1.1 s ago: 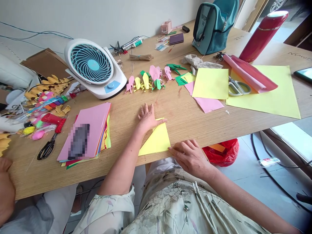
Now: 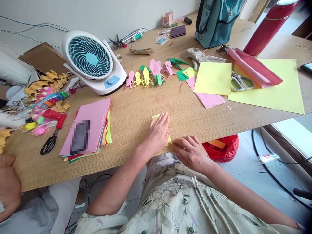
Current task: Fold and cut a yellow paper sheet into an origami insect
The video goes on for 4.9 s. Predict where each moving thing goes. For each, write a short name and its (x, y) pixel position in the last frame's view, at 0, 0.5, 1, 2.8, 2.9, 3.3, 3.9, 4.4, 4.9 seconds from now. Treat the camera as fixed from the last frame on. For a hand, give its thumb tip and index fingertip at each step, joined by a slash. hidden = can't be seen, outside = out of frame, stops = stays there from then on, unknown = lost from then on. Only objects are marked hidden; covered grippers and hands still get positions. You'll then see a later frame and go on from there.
folded yellow paper sheet: (160, 135) (152, 135) (152, 133) (162, 138) (161, 138) (158, 137) (151, 142) (140, 132) (141, 127)
white-handled scissors: (238, 81) (238, 81) (238, 81) (236, 78) (238, 78) (243, 81) (235, 94) (191, 149) (183, 167)
left hand: (169, 127)/(170, 115) (172, 131)/(170, 117) (178, 135)/(169, 116) (165, 126)/(159, 122) (167, 128)/(160, 123) (169, 133)/(161, 124) (165, 133)/(163, 130) (141, 116)/(141, 116) (130, 111)/(133, 112)
right hand: (176, 152)/(170, 146) (176, 153)/(168, 146) (185, 161)/(177, 157) (233, 83)/(241, 77) unknown

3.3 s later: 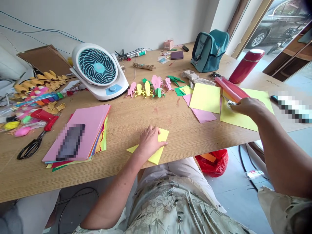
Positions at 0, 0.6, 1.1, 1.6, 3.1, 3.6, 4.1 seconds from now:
folded yellow paper sheet: (155, 147) (148, 152) (141, 140) (143, 136) (156, 139) (149, 135) (148, 132)
white-handled scissors: (231, 103) (225, 114) (190, 160) (182, 177) hidden hidden (176, 164)
left hand: (166, 143)/(159, 134) (163, 143)/(160, 140) (143, 125)/(143, 125) (134, 119)/(136, 120) (154, 142)/(156, 134) (153, 140)/(151, 131) (152, 139)/(149, 130)
right hand: (228, 104)/(236, 109) (218, 122)/(219, 120) (188, 167)/(184, 168) (179, 186)/(180, 187) unknown

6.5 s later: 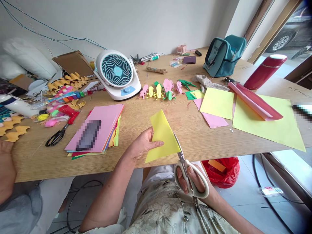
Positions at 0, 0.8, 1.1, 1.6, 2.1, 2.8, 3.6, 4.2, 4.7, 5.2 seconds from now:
folded yellow paper sheet: (162, 136) (163, 139) (164, 142) (165, 143) (166, 143) (166, 144) (168, 145) (168, 147) (169, 149) (170, 150)
white-handled scissors: (185, 163) (185, 162) (185, 161) (185, 161) (186, 160) (184, 158) (185, 157) (187, 157) (188, 154) (188, 153)
left hand: (167, 144)/(165, 132) (168, 148)/(167, 135) (170, 151)/(169, 136) (170, 153)/(169, 138) (173, 152)/(169, 139) (173, 151)/(169, 138) (174, 153)/(172, 140) (174, 155)/(172, 142) (175, 158)/(174, 144) (176, 160)/(175, 148)
right hand: (187, 167)/(178, 178) (187, 165)/(177, 176) (187, 164)/(175, 173) (187, 163)/(178, 175) (187, 160)/(176, 173) (187, 158)/(174, 168) (186, 157)/(179, 172) (186, 156)/(183, 178) (189, 154)/(183, 175) unknown

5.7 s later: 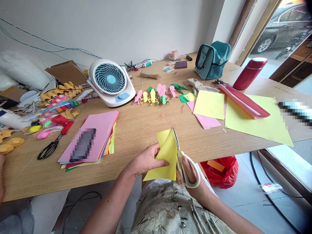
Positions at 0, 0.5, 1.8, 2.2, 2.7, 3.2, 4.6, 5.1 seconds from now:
folded yellow paper sheet: (166, 155) (165, 155) (160, 123) (157, 124) (157, 124) (154, 120) (159, 130) (159, 130)
white-handled scissors: (180, 156) (186, 154) (194, 101) (203, 96) (207, 106) (199, 103) (209, 106) (213, 102)
yellow rectangular paper strip: hidden (159, 136) (181, 107) (184, 105) stops
left hand: (171, 166)/(171, 153) (170, 163)/(169, 151) (163, 123)/(163, 119) (158, 122)/(159, 121) (154, 119)/(157, 120) (149, 117)/(152, 116) (156, 122)/(158, 125) (154, 120)/(154, 126)
right hand: (182, 156)/(178, 176) (187, 154)/(177, 161) (188, 109)/(193, 109) (201, 102)/(206, 102) (209, 106)/(212, 104) (159, 120)/(162, 122) (211, 107)/(215, 106) (214, 103)/(218, 106)

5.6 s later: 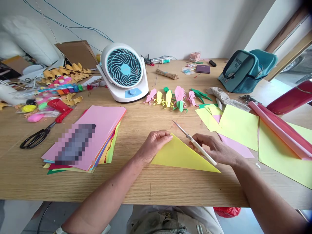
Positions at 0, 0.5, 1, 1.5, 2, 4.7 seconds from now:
folded yellow paper sheet: (180, 156) (179, 157) (177, 159) (177, 160) (175, 154) (174, 143)
white-handled scissors: (195, 143) (189, 148) (189, 149) (191, 151) (195, 140) (246, 131)
left hand: (174, 137)/(167, 146) (173, 137)/(168, 145) (172, 137)/(169, 146) (171, 137)/(169, 146) (171, 135)/(160, 144) (174, 152)/(174, 127)
right hand: (192, 147)/(192, 150) (189, 155)/(187, 157) (188, 155)/(190, 160) (189, 155)/(192, 161) (191, 147)/(193, 148) (185, 132)/(183, 128)

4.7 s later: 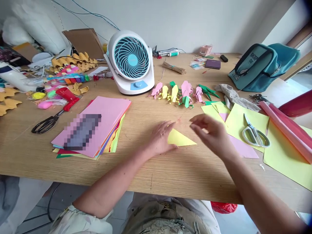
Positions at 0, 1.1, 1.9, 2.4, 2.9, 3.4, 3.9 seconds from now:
folded yellow paper sheet: (177, 138) (174, 135) (177, 133) (178, 135) (181, 147) (175, 142) (174, 139)
left hand: (177, 147)/(179, 122) (172, 144)/(168, 126) (173, 136)/(172, 136) (184, 144)/(177, 143) (180, 146)/(183, 145) (180, 130)/(179, 134) (175, 137)/(173, 134)
right hand: (190, 127)/(188, 123) (179, 143)/(181, 134) (187, 137)/(187, 137) (192, 138)/(187, 137) (198, 141)/(189, 141) (190, 137)/(187, 136) (191, 138)/(189, 138)

